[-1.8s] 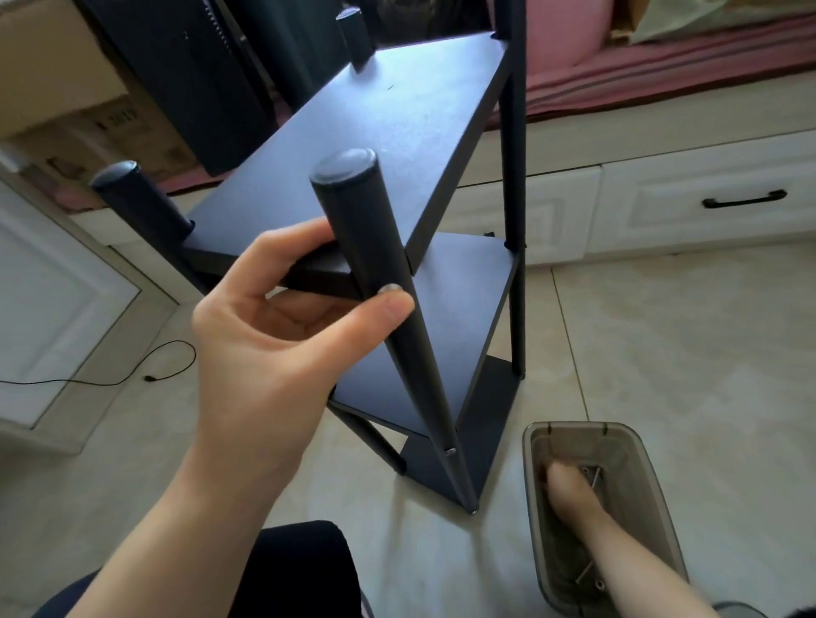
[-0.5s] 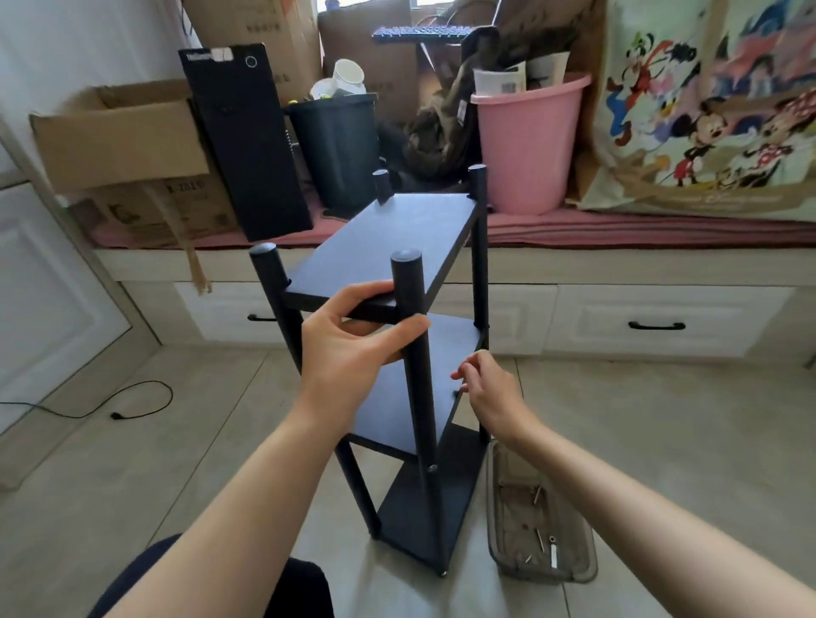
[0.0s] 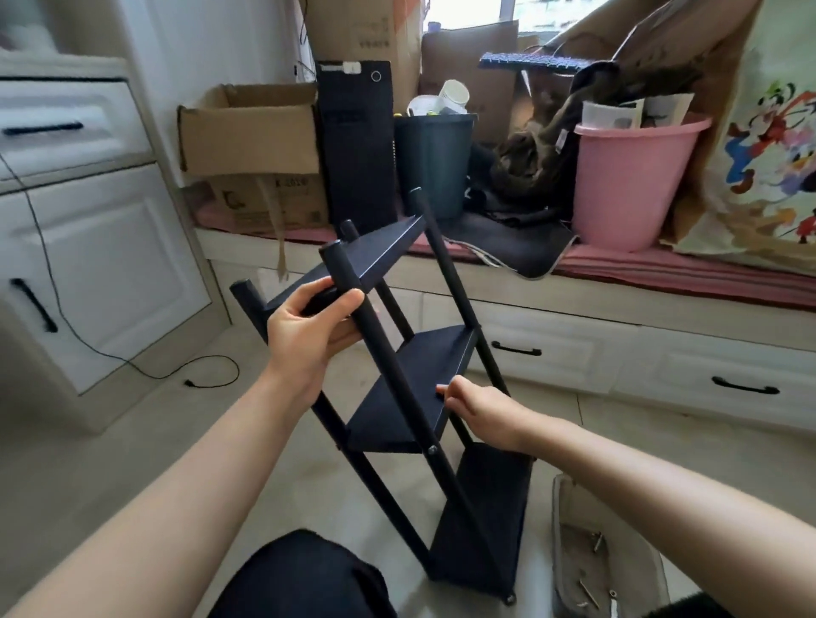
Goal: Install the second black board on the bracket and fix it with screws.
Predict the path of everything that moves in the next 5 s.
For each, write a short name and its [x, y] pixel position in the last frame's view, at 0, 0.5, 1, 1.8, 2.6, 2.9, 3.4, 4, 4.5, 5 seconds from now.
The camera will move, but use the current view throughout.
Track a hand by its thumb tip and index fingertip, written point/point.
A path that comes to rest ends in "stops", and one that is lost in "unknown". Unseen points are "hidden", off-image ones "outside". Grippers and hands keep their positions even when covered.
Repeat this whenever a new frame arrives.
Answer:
black three-tier shelf rack: [408, 389] [347, 421] [345, 448] [336, 466] [322, 470] [321, 469] [324, 469] [323, 457] [325, 457] [319, 452]
small metal nut: hidden hidden hidden [290, 444] [265, 401] [260, 401] [255, 409] [233, 513] [229, 520] hidden
left hand: [359, 296]/[345, 281] [213, 406]/[216, 398] [203, 473]/[219, 469] [199, 505]/[215, 504] [199, 520]/[201, 521] [204, 523]/[173, 484] [199, 540]/[213, 488] [196, 531]/[212, 495] [197, 533]/[209, 509] [196, 530]/[216, 476]
right hand: [446, 395]/[452, 407] [359, 421]/[364, 430] [342, 448]/[352, 451] [289, 444]/[287, 443] [267, 401]/[269, 398] [260, 400]/[267, 398] [256, 409]/[259, 408] [238, 513]/[231, 515] [231, 518]/[223, 518] [211, 518]/[209, 518]

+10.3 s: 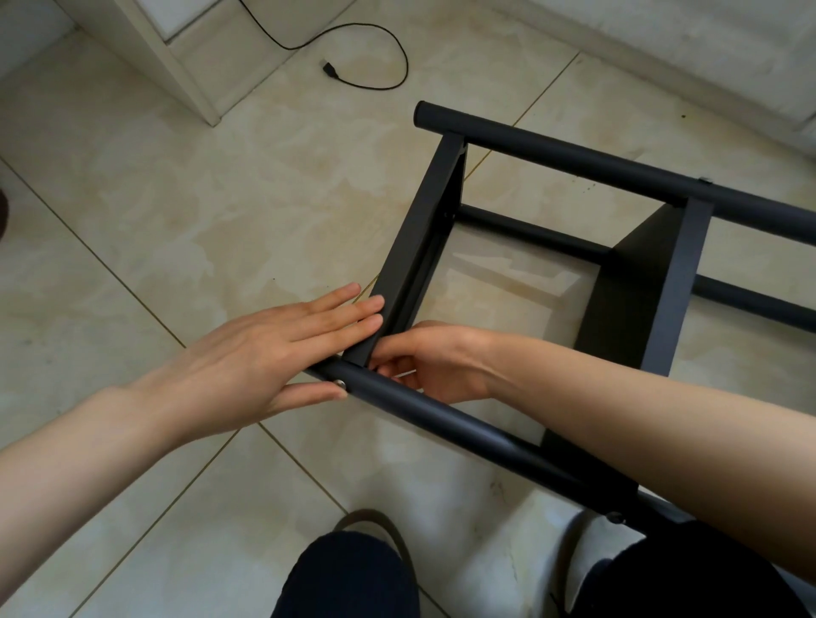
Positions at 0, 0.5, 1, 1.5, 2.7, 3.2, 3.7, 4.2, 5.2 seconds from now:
black three-tier shelf rack: [629, 334] [629, 335] [628, 335] [628, 334] [629, 335] [628, 333] [629, 338] [654, 355] hidden
left hand: [346, 384]/[378, 308] [343, 387]/[376, 311] [345, 387]/[375, 312] [344, 387]/[375, 312] [346, 388]/[370, 313] [345, 396]/[380, 310] [350, 388]/[322, 294] [361, 340]/[370, 331] unknown
right hand: [362, 360]/[361, 366] [364, 360]/[361, 361] [364, 361]/[357, 364] [365, 358]/[364, 364] [361, 359]/[356, 363] [361, 361]/[362, 367] [406, 381]/[394, 390] [455, 423]/[447, 399] unknown

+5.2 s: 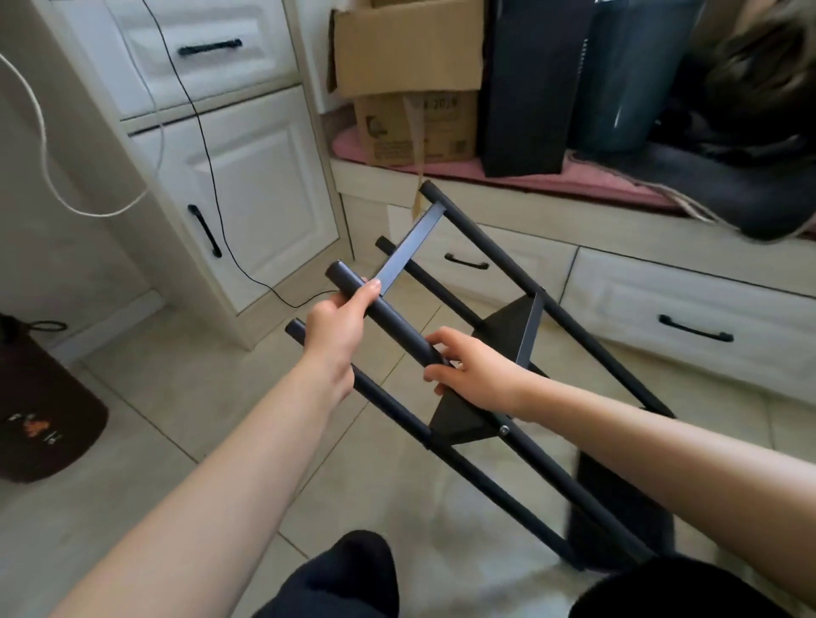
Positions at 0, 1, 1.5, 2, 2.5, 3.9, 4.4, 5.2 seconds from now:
black three-tier shelf rack: [491, 370] [630, 429] [622, 442] [645, 432] [638, 407] [646, 453] [663, 457] [681, 472]
left hand: [374, 277]/[374, 287] [563, 260]/[559, 239] [555, 290]/[571, 266] [538, 262]/[552, 204] [516, 192]/[511, 193] [793, 358]/outside outside [809, 412]/outside
right hand: [424, 370]/[417, 346] [550, 417]/[543, 390] [785, 277]/outside [804, 298]/outside [797, 324]/outside outside/[814, 404] outside outside

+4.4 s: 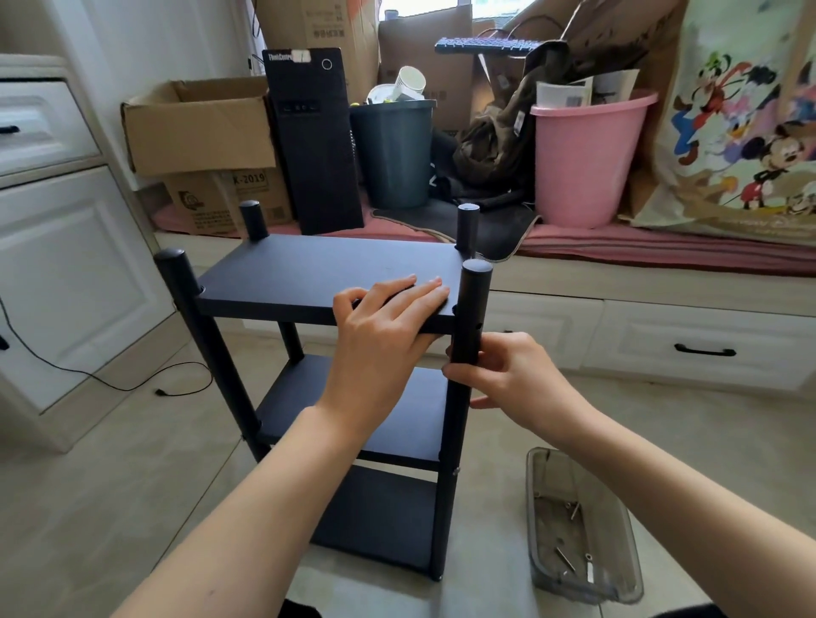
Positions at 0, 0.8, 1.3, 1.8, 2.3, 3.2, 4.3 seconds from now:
black three-tier shelf rack: [361, 408] [384, 418] [380, 401] [382, 410] [385, 400] [382, 401] [360, 416]
left hand: [435, 321]/[436, 288] [419, 351]/[430, 307] [315, 305]/[326, 252] [366, 355]/[362, 305] [332, 341]/[338, 302] [328, 308]/[331, 309] [195, 266]/[201, 236]
right hand: [443, 367]/[448, 367] [480, 292]/[473, 270] [459, 307]/[473, 285] [458, 306]/[459, 267] [456, 305]/[452, 281] [452, 284]/[446, 309] [414, 306]/[404, 329]

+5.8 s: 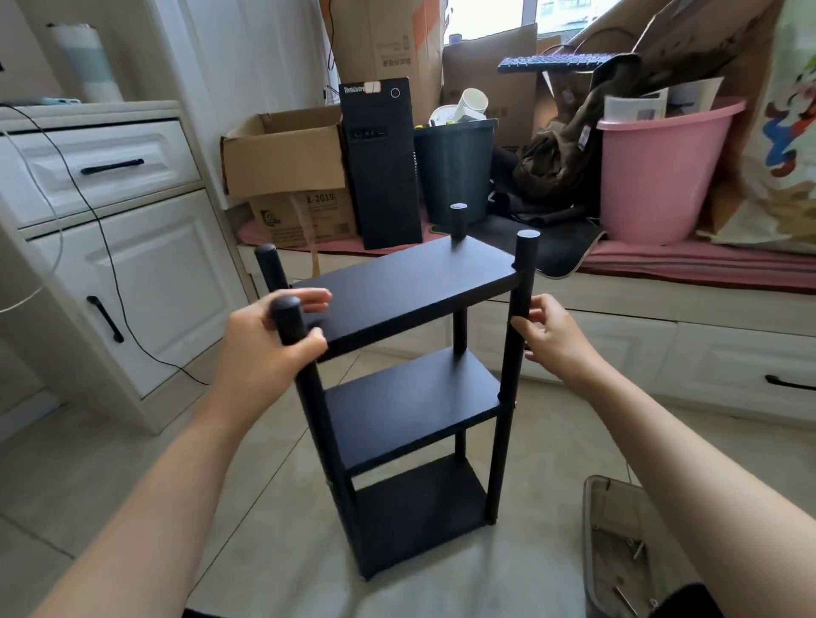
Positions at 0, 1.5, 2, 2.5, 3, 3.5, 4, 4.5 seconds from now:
black three-tier shelf rack: [411, 405] [425, 418] [423, 423] stops
left hand: [320, 337]/[330, 293] [494, 315]/[504, 291] [216, 263]/[214, 288] [253, 254]/[310, 292] [263, 257]/[306, 279] [306, 295]/[308, 282] [304, 294]/[307, 282] [282, 276]/[216, 251]
right hand: [515, 315]/[517, 310] [520, 366]/[516, 346] [520, 304]/[520, 309] [540, 270]/[507, 323] [545, 269]/[512, 315] [543, 272]/[509, 298] [542, 271]/[507, 310] [558, 264]/[508, 289]

